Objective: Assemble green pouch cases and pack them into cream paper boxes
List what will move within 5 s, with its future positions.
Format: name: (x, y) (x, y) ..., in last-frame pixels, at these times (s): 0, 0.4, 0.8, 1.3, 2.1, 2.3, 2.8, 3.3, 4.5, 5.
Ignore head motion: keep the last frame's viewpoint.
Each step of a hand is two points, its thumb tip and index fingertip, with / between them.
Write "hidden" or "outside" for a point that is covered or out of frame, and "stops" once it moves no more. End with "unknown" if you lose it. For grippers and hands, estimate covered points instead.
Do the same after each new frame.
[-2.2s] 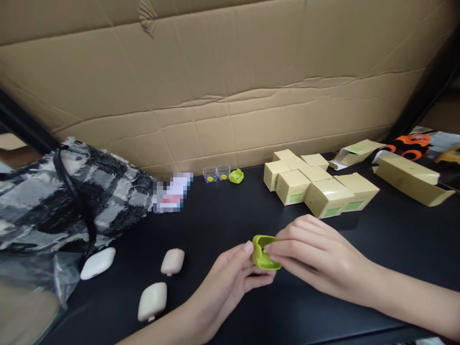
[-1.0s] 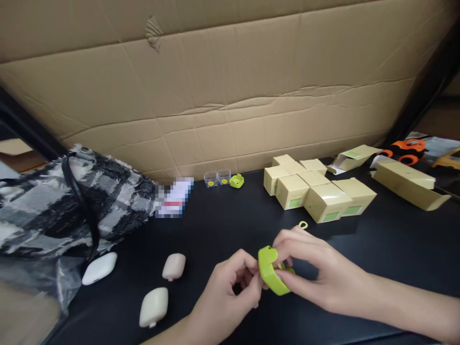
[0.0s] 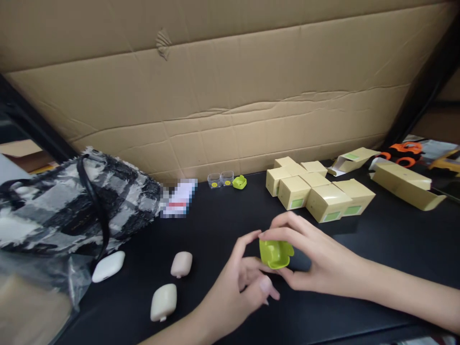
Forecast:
green case lid: (275, 252) (269, 285) (276, 277) (264, 270) (263, 274) (273, 280) (272, 283) (262, 281) (259, 266) (260, 265)
pale pink rounded pod: (182, 264) (182, 264) (197, 250) (270, 256) (271, 268) (274, 274) (274, 278) (274, 277) (263, 277) (262, 275)
left hand: (277, 276)/(264, 239) (278, 272)/(275, 269) (274, 277)/(281, 261) (259, 254)/(283, 272) (260, 259)/(291, 277) (266, 264)/(286, 263) (266, 261)/(281, 264) (266, 264)/(292, 277) (284, 279)/(269, 272) (281, 279)/(271, 270)
right hand: (290, 269)/(264, 244) (219, 243)/(190, 245) (205, 260)/(190, 250) (277, 273)/(258, 245) (268, 282)/(250, 257) (268, 279)/(248, 263) (269, 281)/(249, 268) (270, 289)/(247, 270) (282, 280)/(279, 285) (284, 281)/(274, 277)

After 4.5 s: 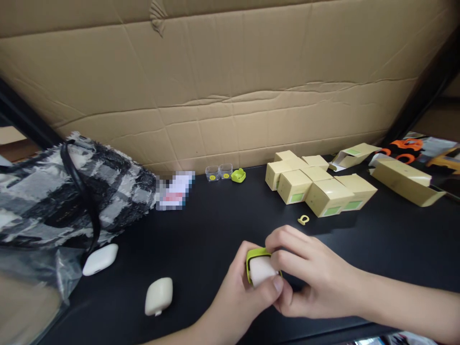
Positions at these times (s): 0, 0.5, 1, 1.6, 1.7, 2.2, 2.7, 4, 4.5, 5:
green case lid: (259, 261) (259, 260) (257, 251) (259, 252) (258, 250) (256, 242) (262, 243) (262, 246) (252, 228) (252, 225)
yellow hanging loop: hidden hidden hidden (254, 237) (251, 233) (250, 228) (260, 230) (261, 238) (250, 221) (251, 219)
clear plastic case base: (225, 172) (225, 172) (225, 172) (223, 172) (223, 163) (272, 237) (269, 259) (265, 261) (254, 241) (253, 240)
cream paper box: (353, 156) (353, 156) (353, 156) (353, 156) (353, 156) (353, 156) (353, 156) (353, 156) (353, 156) (352, 132)
left hand: (285, 274)/(269, 266) (282, 274)/(271, 264) (267, 257)/(264, 239) (260, 254)/(258, 228) (260, 254)/(251, 223) (256, 259)/(236, 216) (264, 259)/(258, 231) (268, 262)/(261, 239) (254, 237)/(251, 220) (257, 253)/(239, 215)
right hand: (282, 275)/(280, 280) (285, 275)/(275, 272) (313, 164)/(310, 166) (217, 164)/(218, 157) (219, 164)/(219, 156) (270, 257)/(256, 219) (269, 268)/(257, 216) (279, 254)/(262, 210) (332, 131)/(329, 124) (347, 107)/(345, 113)

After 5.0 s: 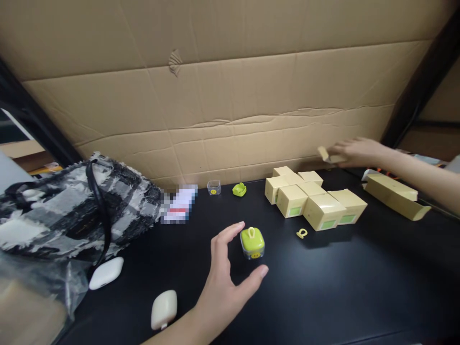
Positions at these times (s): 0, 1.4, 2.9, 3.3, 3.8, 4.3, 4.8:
cream paper box: (335, 155) (265, 251) (283, 292) (284, 298) (292, 292) (262, 223) (294, 300)
left hand: (258, 265)/(241, 228) (247, 245)/(264, 239) (282, 306)/(261, 245) (277, 296)/(269, 265) (233, 254)/(257, 253) (252, 293)/(251, 232) (272, 332)/(271, 264)
right hand: (333, 131)/(333, 136) (293, 267)/(288, 221) (286, 255)/(278, 250) (288, 269)/(284, 273) (313, 271)/(280, 246) (289, 251)/(282, 232) (258, 256)/(247, 228)

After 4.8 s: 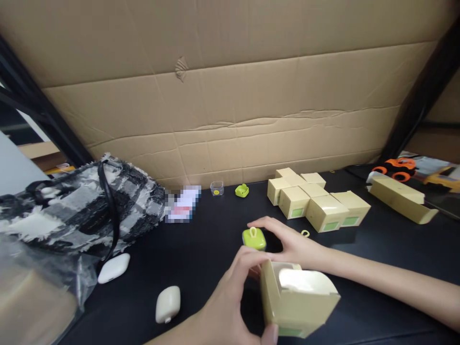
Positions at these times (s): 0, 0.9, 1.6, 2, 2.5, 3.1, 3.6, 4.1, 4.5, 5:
green case lid: (254, 239) (285, 246) (277, 259) (275, 263) hidden hidden hidden hidden hidden hidden
yellow hanging loop: (253, 232) (290, 235) (277, 251) (278, 260) hidden hidden hidden hidden hidden hidden
clear plastic case base: (254, 250) (270, 251) (275, 272) hidden hidden hidden hidden hidden hidden hidden
cream paper box: (295, 299) (285, 276) (282, 270) (280, 269) (277, 259) (274, 259) (279, 265) (262, 168) (266, 175) (271, 178)
left hand: (272, 328)/(272, 262) (266, 298)/(256, 254) (270, 298)/(256, 247) (271, 296)/(257, 246) (272, 300)/(268, 251) (274, 293)/(261, 246) (266, 288)/(267, 255) (255, 268)/(244, 236) (257, 269)/(260, 258) (256, 273)/(263, 267)
right hand: (259, 255)/(249, 228) (286, 273)/(275, 232) (287, 281)/(270, 257) (284, 271)/(270, 260) (305, 292)/(273, 235) (272, 246)/(264, 245) (283, 305)/(265, 247) (265, 180)/(256, 159) (263, 171)/(259, 169) (257, 187)/(253, 182)

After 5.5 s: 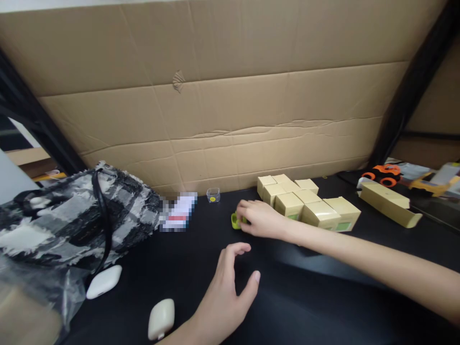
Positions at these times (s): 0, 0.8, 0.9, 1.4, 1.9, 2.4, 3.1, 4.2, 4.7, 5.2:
green case lid: (237, 220) (254, 260) (261, 265) (266, 262) (267, 262) (266, 266) (273, 286) (270, 299) (260, 270) (251, 272)
yellow hanging loop: (298, 241) (296, 243) (289, 245) (265, 257) (268, 260) (265, 265) (257, 268) (267, 292) (258, 267) hidden
cream rounded pod: (161, 318) (161, 318) (161, 318) (161, 318) (161, 318) (161, 318) (161, 318) (161, 321) (248, 236) (262, 268)
left hand: (252, 272)/(248, 249) (258, 279)/(255, 256) (264, 284)/(260, 255) (270, 272)/(265, 252) (271, 276)/(268, 255) (266, 270)/(262, 260) (263, 274)/(255, 269) (275, 293)/(277, 309) (252, 255)/(269, 268) (248, 254)/(274, 272)
right hand: (239, 225)/(238, 219) (297, 246)/(297, 253) (292, 250)/(290, 252) (278, 267)/(269, 269) (280, 274)/(267, 274) (280, 283)/(267, 259) (279, 305)/(268, 274) (140, 312)/(119, 344) (246, 259)/(240, 227) (261, 284)/(253, 261)

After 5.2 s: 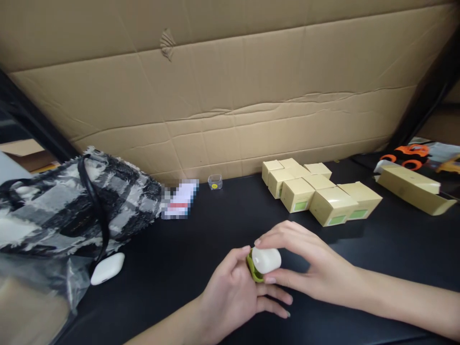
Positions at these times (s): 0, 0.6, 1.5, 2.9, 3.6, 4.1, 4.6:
green case lid: (255, 268) (261, 278) (262, 281) (267, 274) (280, 240) (286, 211) (270, 249)
yellow hanging loop: hidden hidden hidden hidden hidden (302, 212) (270, 239)
cream rounded pod: (267, 259) (269, 268) (270, 272) (266, 268) (277, 228) (273, 212) hidden
clear plastic case base: (215, 183) (215, 183) (215, 183) (215, 183) (235, 209) (258, 237) (268, 268)
left hand: (252, 246)/(281, 265) (256, 260)/(281, 272) (260, 259)/(276, 270) (253, 263)/(274, 264) (231, 182)/(229, 175) (260, 252)/(265, 236) (274, 275)/(253, 234)
right hand: (267, 278)/(257, 254) (271, 278)/(259, 266) (267, 278)/(265, 276) (270, 300)/(259, 258) (275, 235)/(273, 220) (282, 227)/(276, 189) (275, 265)/(256, 240)

